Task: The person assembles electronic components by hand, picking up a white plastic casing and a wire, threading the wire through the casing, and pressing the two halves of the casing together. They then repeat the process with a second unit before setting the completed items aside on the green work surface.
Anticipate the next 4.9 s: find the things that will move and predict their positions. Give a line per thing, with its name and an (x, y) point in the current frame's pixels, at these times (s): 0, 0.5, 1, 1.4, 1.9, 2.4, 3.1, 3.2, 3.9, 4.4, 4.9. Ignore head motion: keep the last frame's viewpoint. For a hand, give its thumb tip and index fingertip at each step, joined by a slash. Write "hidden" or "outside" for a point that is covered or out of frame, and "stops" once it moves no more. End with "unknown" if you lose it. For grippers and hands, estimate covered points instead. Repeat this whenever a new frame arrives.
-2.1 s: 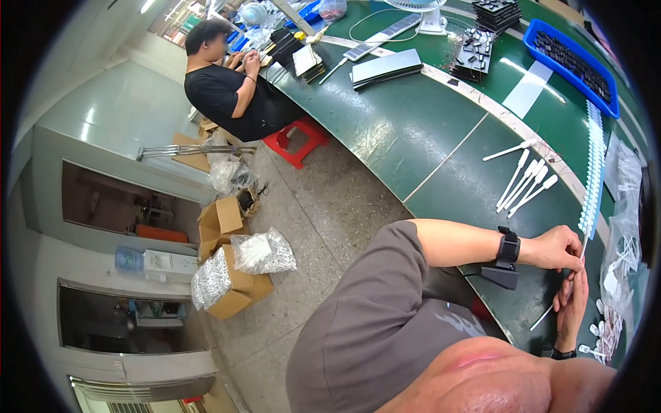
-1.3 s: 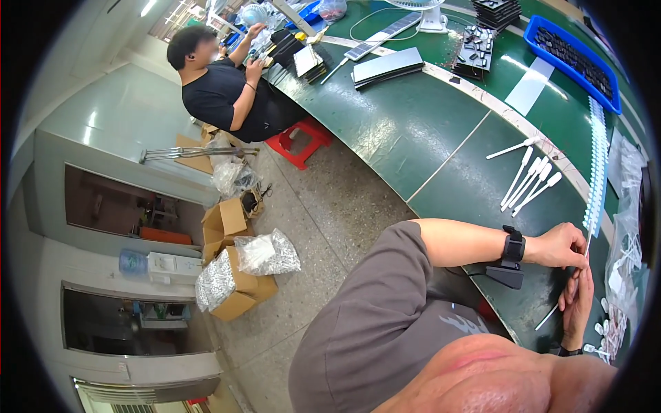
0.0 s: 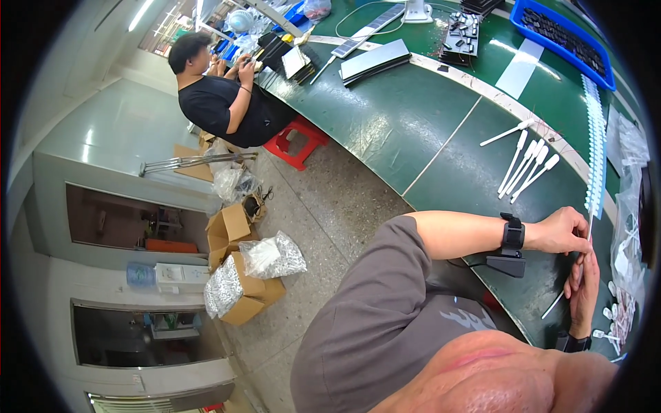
left hand: (587, 250)/(581, 248) (584, 237)/(583, 238) (585, 223)/(587, 213) (579, 212)/(585, 200) (579, 210)/(584, 203) (577, 210)/(582, 204) (579, 212)/(580, 206) (580, 211)/(580, 206) (582, 205)/(585, 203) (582, 202)/(587, 198) (582, 204)/(585, 205)
right hand: (589, 253)/(579, 253) (584, 251)/(572, 254) (586, 249)/(574, 254) (587, 249)/(575, 253) (586, 249)/(575, 249) (585, 250)/(576, 237) stops

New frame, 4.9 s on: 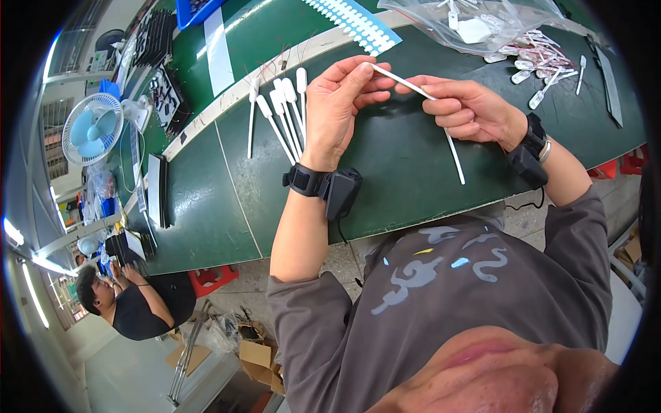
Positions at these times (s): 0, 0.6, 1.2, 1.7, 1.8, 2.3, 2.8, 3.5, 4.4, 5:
white plastic casing with red wire: (418, 91) (434, 111) (433, 116) (443, 126) (448, 126) (450, 127) (449, 124) (404, 91) (400, 101) (398, 83)
left hand: (364, 66)/(371, 59) (386, 78)/(396, 71) (392, 80)/(396, 97) (400, 87)/(392, 112) (398, 85)/(391, 113) (396, 82)/(382, 116) (392, 81)/(379, 119) (342, 61)/(337, 97) (336, 60)/(332, 99) (380, 73)/(389, 82)
right hand: (428, 87)/(399, 91) (426, 93)/(415, 114) (421, 104)/(419, 122) (421, 106)/(421, 126) (421, 103)/(419, 126) (425, 101)/(418, 125) (422, 101)/(419, 126) (425, 88)/(417, 117) (422, 98)/(426, 130) (429, 88)/(431, 117)

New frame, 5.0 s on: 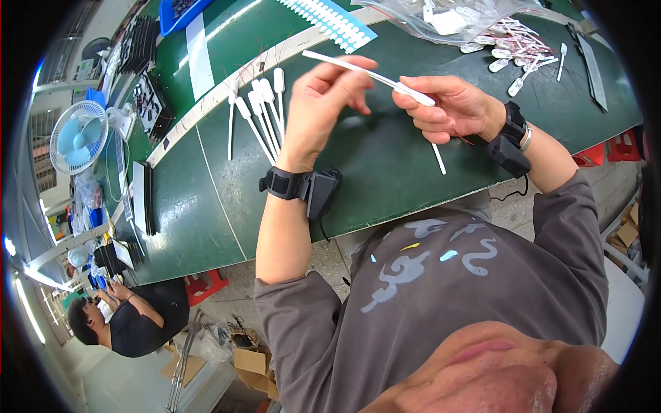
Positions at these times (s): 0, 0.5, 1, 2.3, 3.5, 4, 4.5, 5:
white plastic casing with red wire: (372, 75) (358, 70) (366, 93) (363, 101) (382, 140) (375, 111) (374, 98) (383, 62)
left hand: (354, 66)/(364, 75) (372, 78)/(374, 69) (396, 102)/(395, 84) (401, 109)/(391, 85) (427, 134)/(421, 109) (407, 117)/(399, 95) (401, 106)/(394, 87) (347, 67)/(341, 47)
right hand: (404, 78)/(407, 106) (403, 83)/(396, 85) (416, 101)/(406, 85) (416, 106)/(404, 81) (438, 130)/(424, 109) (427, 113)/(414, 89) (426, 100)/(415, 85) (422, 78)/(412, 72)

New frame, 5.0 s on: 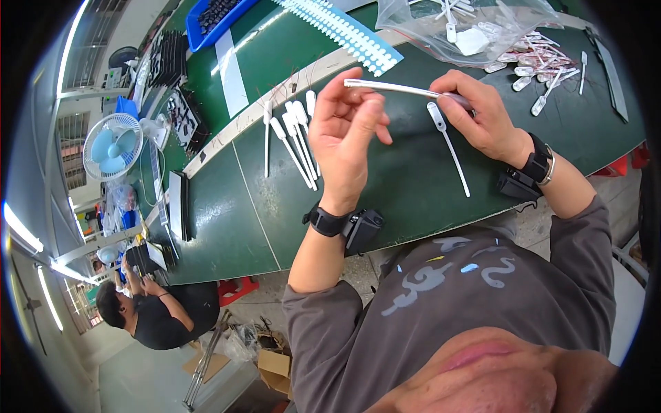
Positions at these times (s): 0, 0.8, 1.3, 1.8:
left hand: (375, 98)/(368, 76) (345, 93)/(348, 76) (347, 91)/(348, 74) (353, 94)/(360, 82)
right hand: (446, 103)/(436, 97) (435, 98)/(429, 89) (436, 94)/(429, 84) (437, 93)/(430, 87)

